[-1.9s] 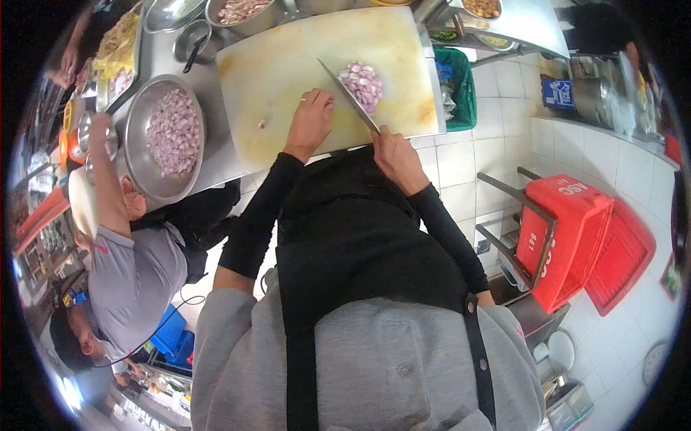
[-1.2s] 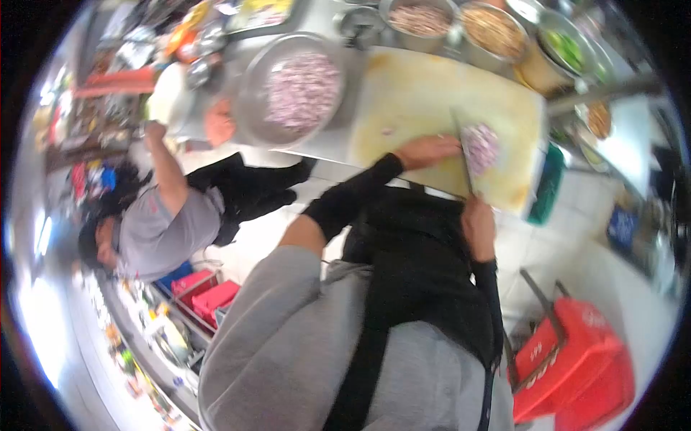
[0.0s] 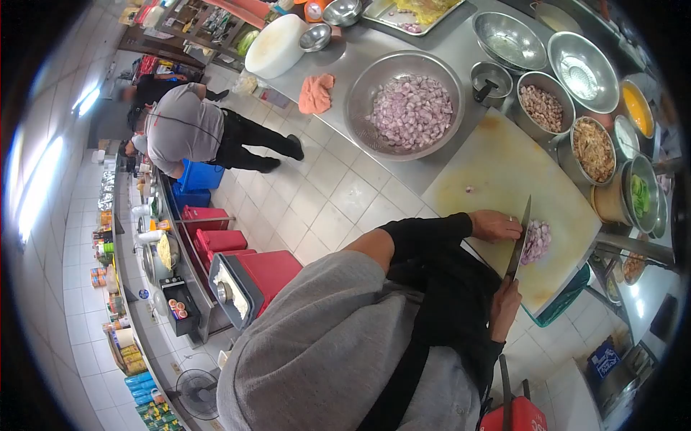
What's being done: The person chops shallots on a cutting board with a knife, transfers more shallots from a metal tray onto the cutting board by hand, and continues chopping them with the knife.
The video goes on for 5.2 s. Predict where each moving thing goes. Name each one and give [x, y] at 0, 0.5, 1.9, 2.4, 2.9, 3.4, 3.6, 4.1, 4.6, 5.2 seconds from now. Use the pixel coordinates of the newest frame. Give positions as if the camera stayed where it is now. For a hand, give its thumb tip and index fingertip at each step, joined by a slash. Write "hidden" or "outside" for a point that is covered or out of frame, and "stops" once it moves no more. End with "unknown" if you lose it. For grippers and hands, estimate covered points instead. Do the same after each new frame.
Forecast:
small shallot piece: [469, 190] [469, 190] [494, 209] [513, 229] [512, 232] hidden hidden hidden hidden [512, 232]
left hand: [499, 240]/[516, 238] [500, 213]/[515, 197] [500, 234]/[506, 230] [511, 233]/[519, 226] [510, 235]/[521, 229] [506, 236]/[512, 232] [504, 235]/[510, 235] [506, 239]/[512, 235] [498, 236]/[509, 235] [507, 234]/[512, 231]

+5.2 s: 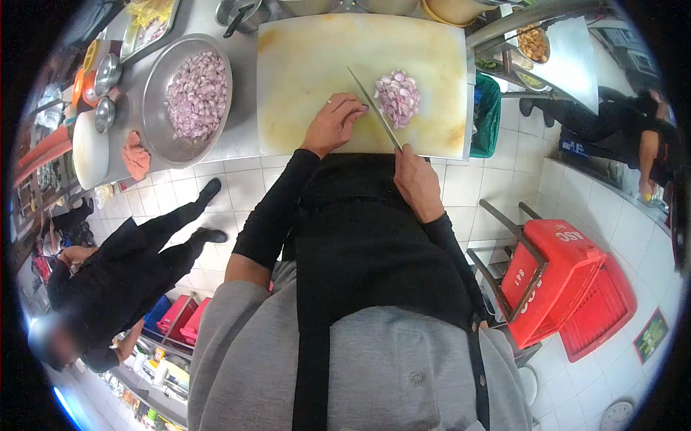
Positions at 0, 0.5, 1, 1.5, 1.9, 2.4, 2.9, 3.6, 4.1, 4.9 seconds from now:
chef's knife with black handle: [383, 123] [379, 118] [378, 117] [385, 113] [385, 119] [381, 118] [377, 116] [376, 108] [387, 114] [387, 115]
left hand: [359, 114]/[361, 107] [357, 116]/[365, 107] [354, 116]/[362, 106] [366, 111]/[372, 103] [360, 112]/[367, 105] [351, 115]/[365, 105] [353, 116]/[365, 105] [361, 112]/[370, 105] [370, 109]/[372, 103] [357, 109]/[373, 100]
right hand: [397, 152]/[407, 158] [398, 151]/[407, 155] [397, 148]/[405, 150] [400, 144]/[409, 148] [401, 150]/[411, 155] [396, 151]/[404, 156] [392, 149]/[400, 154] [386, 138]/[396, 143] [398, 145]/[405, 153] [399, 150]/[408, 157]

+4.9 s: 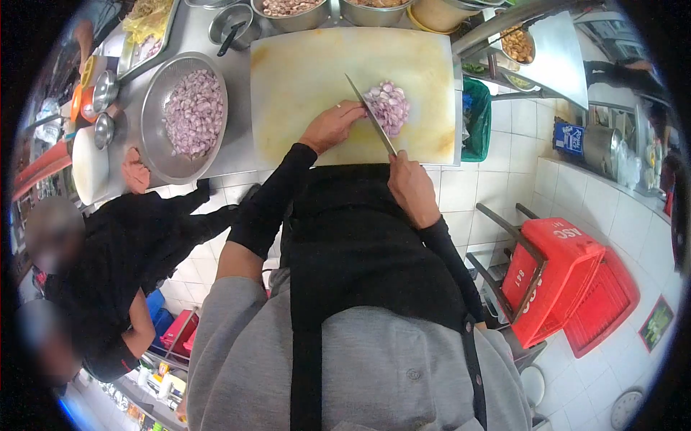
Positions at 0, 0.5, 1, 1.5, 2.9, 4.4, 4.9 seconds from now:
chef's knife with black handle: [377, 126] [375, 123] [373, 119] [407, 135] [365, 125] [396, 138] [369, 150]
pile of chopped shallots: [388, 107] [388, 107] [388, 107] [385, 102] [319, 85] hidden hidden
left hand: [348, 121]/[363, 112] [348, 121]/[363, 111] [351, 121]/[364, 112] [391, 148]/[411, 113] [320, 82]/[311, 66] [344, 127]/[327, 87] [335, 126]/[316, 104]
right hand: [390, 159]/[400, 165] [387, 152]/[396, 159] [381, 150]/[389, 153] [423, 170]/[436, 158] [362, 152]/[369, 162] [407, 177]/[412, 179] [381, 180]/[375, 190]

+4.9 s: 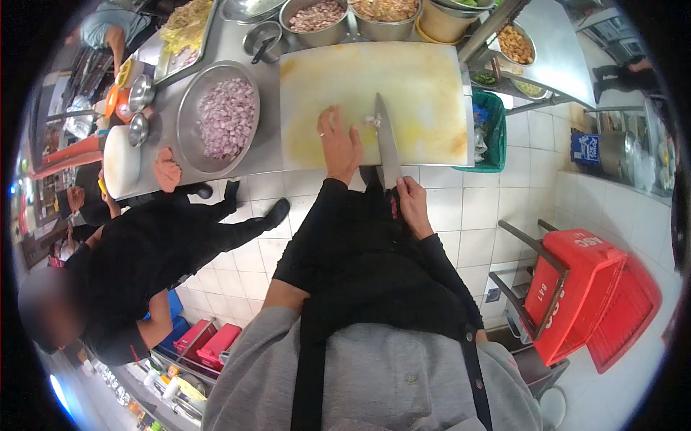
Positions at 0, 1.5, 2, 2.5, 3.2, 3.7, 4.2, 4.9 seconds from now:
chef's knife with black handle: [389, 156] [355, 110] stops
left hand: [355, 127]/[338, 106] [298, 172]/[299, 153] [323, 157]/[323, 147] [334, 138]/[338, 130] [163, 92]/[155, 86] [178, 62]/[176, 61] [189, 48]/[186, 46] [192, 53]/[191, 52]
right hand: [399, 178]/[393, 188] [551, 204]/[537, 219] [456, 228]/[457, 233] [453, 167]/[464, 181] [397, 150]/[415, 137] [393, 152]/[411, 146] stops

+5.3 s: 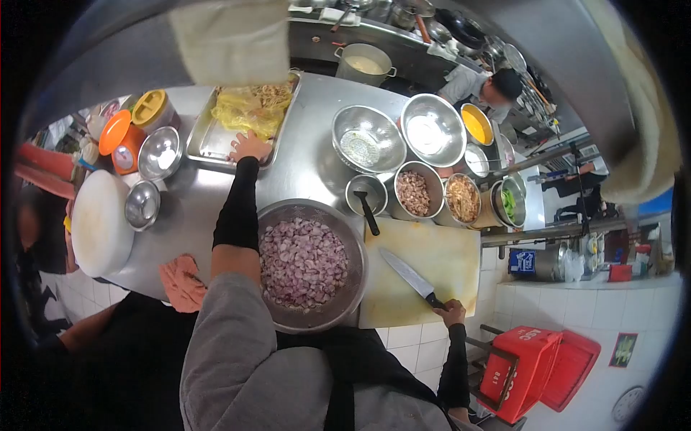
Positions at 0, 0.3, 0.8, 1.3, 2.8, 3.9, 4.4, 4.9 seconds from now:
handful of peeled shallot pieces: [252, 149] [259, 142] hidden hidden [231, 155] [410, 273] [412, 279] [412, 279]
left hand: [267, 145]/[251, 135] [277, 133]/[260, 127] [281, 129]/[268, 123] unknown

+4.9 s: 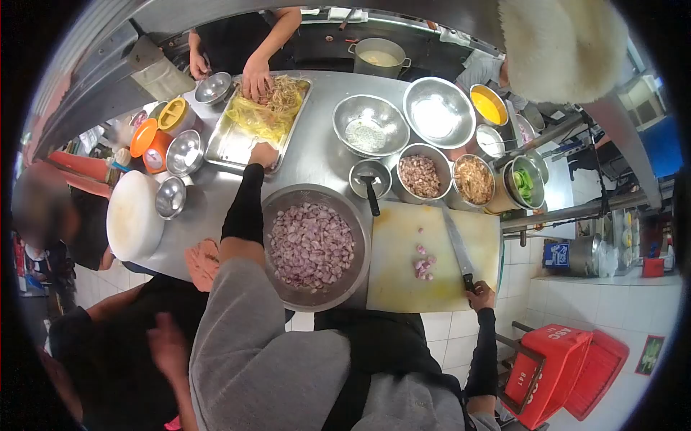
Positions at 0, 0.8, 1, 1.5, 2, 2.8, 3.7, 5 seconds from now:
chef's knife with black handle: [461, 254] [461, 254] [461, 254] [461, 254] [461, 254] [461, 254] [483, 290] [470, 291]
handful of peeled shallot pieces: [423, 264] [423, 264] [423, 264] [423, 264] [438, 263] [426, 267] stops
small shallot piece: hidden [286, 163] [287, 163] [406, 236] hidden hidden hidden hidden
left hand: [273, 152]/[270, 155] [289, 167]/[286, 163] [289, 164]/[289, 161] [404, 234]/[405, 229] [445, 271]/[453, 261] [425, 268]/[432, 254] [452, 263]/[453, 258] [458, 278]/[462, 275]
right hand: [464, 293]/[475, 286] [464, 293]/[474, 285] [464, 292]/[474, 285] [463, 291]/[474, 285] [464, 291]/[473, 284] [466, 292]/[472, 282] [490, 313]/[493, 307] [473, 319]/[481, 298]

